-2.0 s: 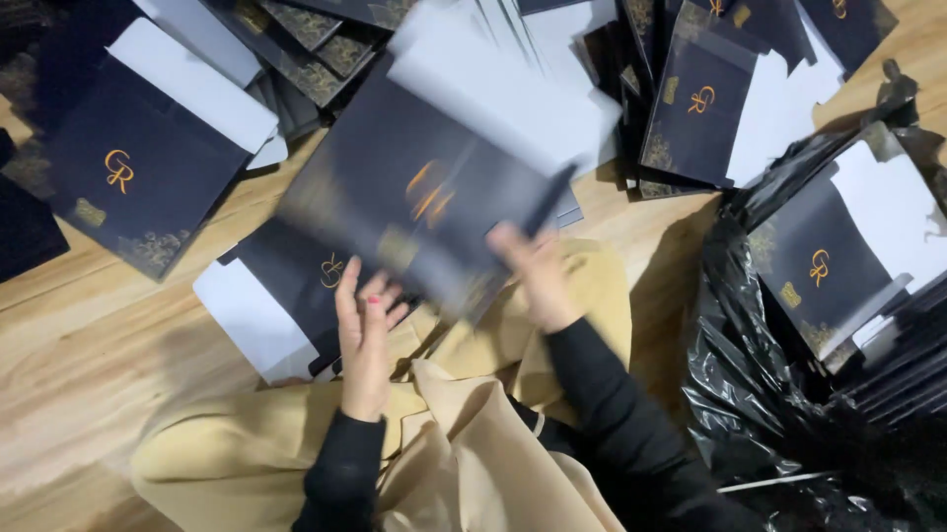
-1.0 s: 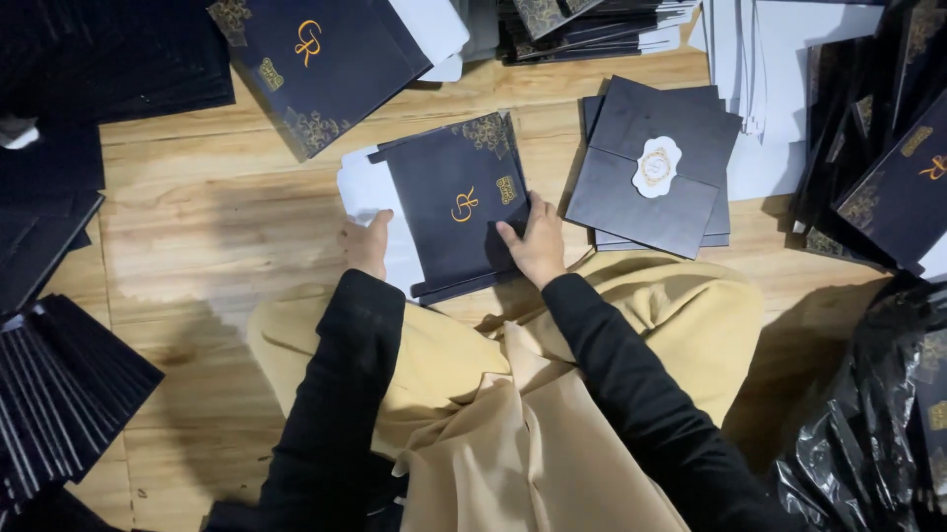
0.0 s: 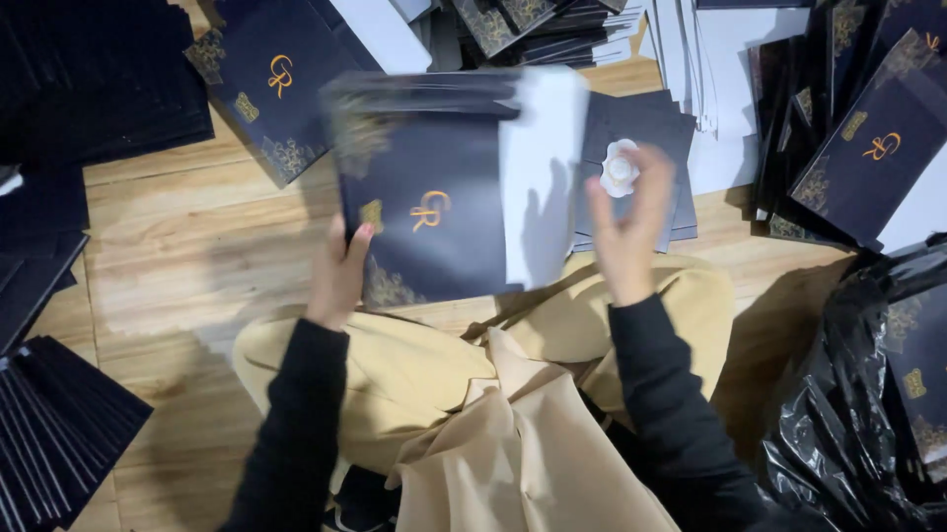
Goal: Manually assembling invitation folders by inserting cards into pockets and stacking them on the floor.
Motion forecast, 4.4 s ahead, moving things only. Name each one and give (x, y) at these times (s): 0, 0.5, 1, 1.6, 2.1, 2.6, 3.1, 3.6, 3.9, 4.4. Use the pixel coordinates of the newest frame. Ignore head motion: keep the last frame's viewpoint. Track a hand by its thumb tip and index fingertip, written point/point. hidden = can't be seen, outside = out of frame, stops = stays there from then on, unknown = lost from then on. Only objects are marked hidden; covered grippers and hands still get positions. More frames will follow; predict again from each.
stack of navy GR envelopes: (451, 189) (428, 204) (417, 192) stops
navy GR envelope with white flap: hidden (438, 211) (438, 206) (419, 201) (427, 202) (436, 193) (401, 279) (355, 394) (356, 404) (331, 434)
navy invitation card with white seal: (629, 166) (629, 166) (623, 164) (599, 168) (559, 163) (639, 139) (622, 237) (517, 325) (520, 334) (495, 338)
left hand: (372, 217)/(354, 203) (413, 272)/(407, 206) (420, 267)/(474, 210) (431, 234)/(442, 213) (436, 238)/(449, 216) (447, 212)/(463, 205) (454, 299)/(471, 307) (409, 397)/(425, 394) (420, 405)/(424, 376) (398, 359)/(373, 359)
right hand: (597, 175)/(619, 144) (509, 253)/(519, 225) (622, 181)/(671, 176) (635, 168)/(667, 173) (586, 176)/(621, 181) (683, 152)/(716, 155) (688, 219)/(740, 172) (573, 285)/(585, 235) (576, 293)/(588, 239) (558, 299)/(566, 256)

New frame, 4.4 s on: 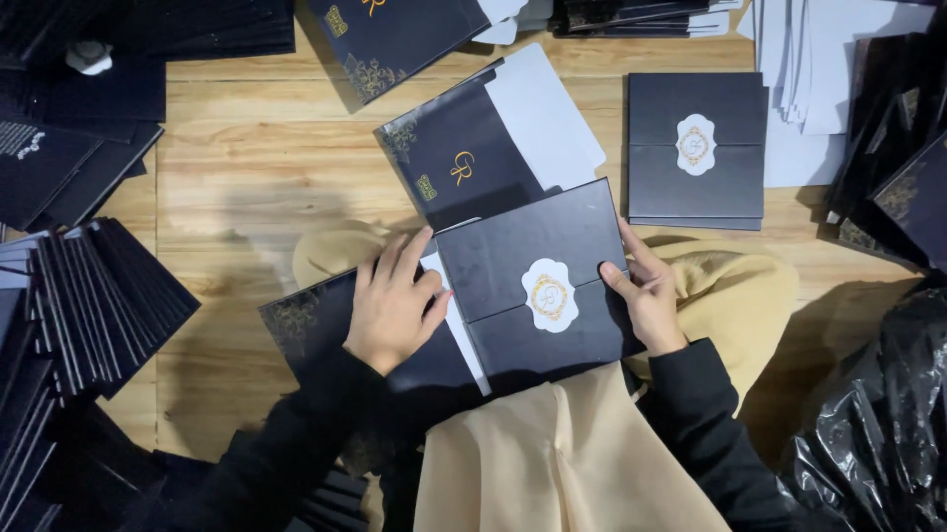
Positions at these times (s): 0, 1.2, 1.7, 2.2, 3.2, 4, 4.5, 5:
navy GR envelope with white flap: (377, 347) (369, 363) (372, 362) (374, 357) (386, 374) (368, 351) (344, 331) (364, 298)
navy invitation card with white seal: (543, 291) (529, 294) (531, 305) (528, 303) (533, 314) (523, 297) (501, 272) (473, 269)
left hand: (451, 289)/(427, 285) (408, 267)/(419, 240) (427, 267)/(440, 242) (431, 267)/(439, 242) (438, 277)/(435, 259) (441, 264)/(442, 245) (268, 327)/(273, 313) (286, 295)/(313, 290)
right hand: (610, 266)/(627, 225) (592, 264)/(603, 212) (483, 243)/(495, 220) (450, 255)/(450, 236) (442, 277)/(448, 262) (542, 275)/(572, 215) (535, 233)/(563, 173) (496, 228)/(530, 168)

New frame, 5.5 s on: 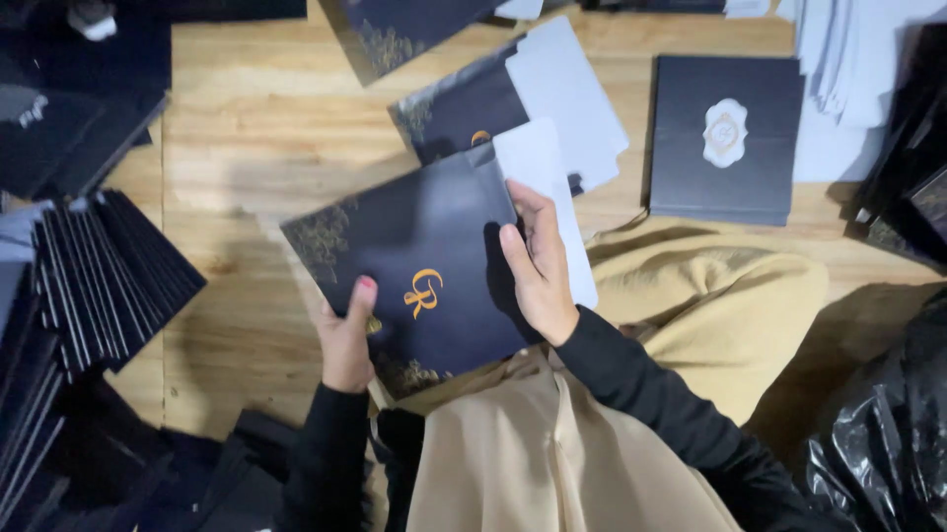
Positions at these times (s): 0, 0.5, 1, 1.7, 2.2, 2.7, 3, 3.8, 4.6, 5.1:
navy GR envelope with white flap: (429, 266) (432, 125) outside stops
navy GR envelope with white flap: hidden hidden hidden (600, 69) (600, 69) (600, 69) (517, 133) (518, 101) (421, 322) (413, 339)
navy invitation card with white seal: (724, 133) (724, 133) (724, 133) (718, 140) (692, 121) (720, 117) (769, 135) (862, 92) (599, 264) (581, 267)
left hand: (368, 271)/(360, 268) (314, 106)/(320, 114) (364, 39)/(410, 83) (656, 100)/(637, 134) (651, 122)/(630, 112) (609, 83)/(624, 26) (478, 188)/(539, 109) (531, 124)/(535, 144) (473, 336)/(483, 339) (474, 347)/(482, 332)
right hand: (508, 228)/(514, 184) (675, 181)/(684, 155) (672, 177)/(677, 169) (774, 156)/(790, 159) (739, 121)/(785, 75) (732, 129)/(733, 112) (795, 131)/(843, 133) outside (667, 226)/(690, 174) (656, 232)/(670, 186)

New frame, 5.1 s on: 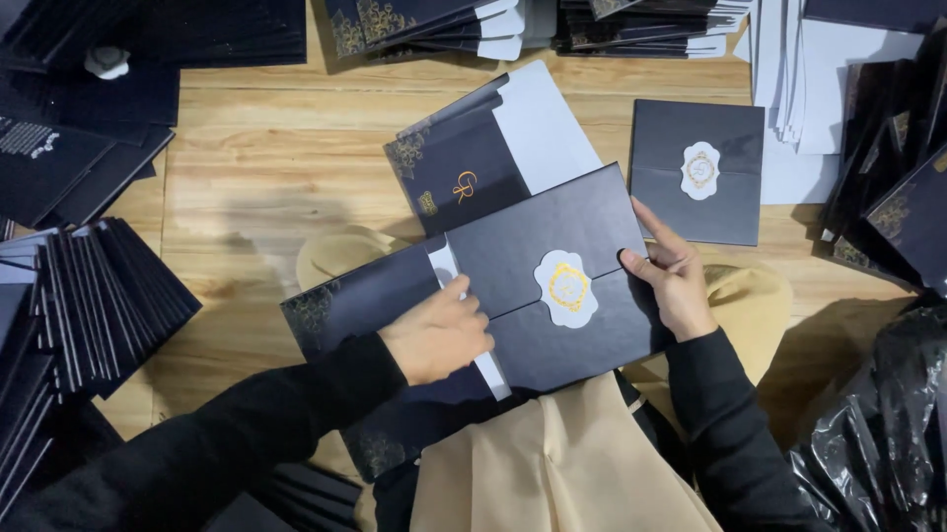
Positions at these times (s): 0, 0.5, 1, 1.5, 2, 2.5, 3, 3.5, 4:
navy GR envelope with white flap: (397, 355) (399, 360) (397, 357) (379, 345) (441, 324) (445, 282) (383, 141) outside outside
navy invitation card with white seal: (559, 285) (562, 292) (561, 293) (538, 294) (522, 291) hidden hidden hidden hidden
left hand: (456, 362)/(464, 348) (451, 334)/(443, 310) (454, 327)/(448, 314) (457, 317)/(444, 310) (493, 311)/(478, 300) (450, 272)/(438, 264) (323, 155)/(273, 90) (446, 198)/(438, 167) (634, 193)/(610, 195)
right hand: (627, 251)/(638, 209) (630, 256)/(641, 202) (632, 256)/(640, 204) (606, 262)/(613, 222) (563, 280)/(558, 255) (578, 301)/(627, 246) (439, 211)/(454, 241) (607, 144)/(608, 129) (745, 180)/(749, 186)

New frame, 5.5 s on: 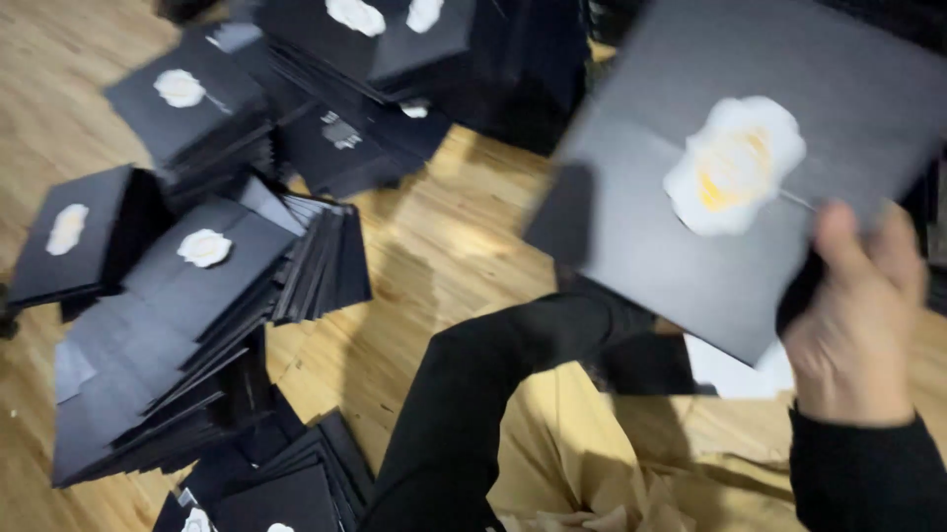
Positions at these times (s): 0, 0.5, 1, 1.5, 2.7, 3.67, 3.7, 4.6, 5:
navy GR envelope with white flap: (681, 355) (723, 363) (556, 411) (563, 448) (548, 458) (537, 450) (536, 451) (515, 437) (540, 430)
navy invitation card with white seal: (735, 166) (744, 296) (751, 405) (758, 498) (762, 481) (735, 484) (731, 482) (702, 476) outside
left hand: (693, 304)/(685, 297) (722, 372)/(717, 401) (610, 440)/(613, 453) (611, 464)/(640, 459) (602, 471)/(629, 458) (610, 472)/(608, 446) (608, 457)/(608, 426) (597, 393)/(617, 370) (642, 409)/(665, 395)

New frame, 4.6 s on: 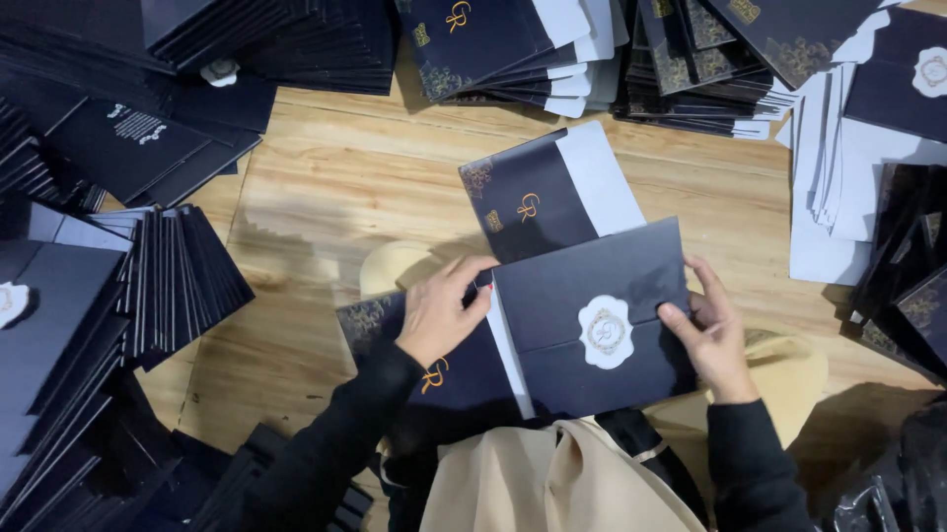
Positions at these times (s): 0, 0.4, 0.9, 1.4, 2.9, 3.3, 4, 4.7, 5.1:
navy GR envelope with white flap: (432, 362) (453, 345) (443, 365) (443, 371) (436, 373) (427, 382) (430, 379) (426, 368) (418, 383)
navy invitation card with white seal: (599, 325) (624, 344) (611, 346) (608, 353) (603, 340) (584, 339) (586, 342) (594, 359) (606, 368)
left hand: (490, 290)/(500, 263) (532, 288)/(547, 268) (515, 301)/(522, 281) (514, 307)/(516, 288) (511, 296)/(504, 279) (494, 306)/(486, 289) (498, 304)/(490, 289) (507, 326)/(519, 311) (507, 352)/(526, 335)
right hand: (665, 311)/(693, 260) (611, 297)/(639, 258) (541, 296)/(538, 278) (540, 307)/(538, 290) (522, 284)/(525, 280) (504, 286)/(507, 293) (513, 290)/(509, 281) (638, 339)/(653, 314) (649, 354)/(672, 334)

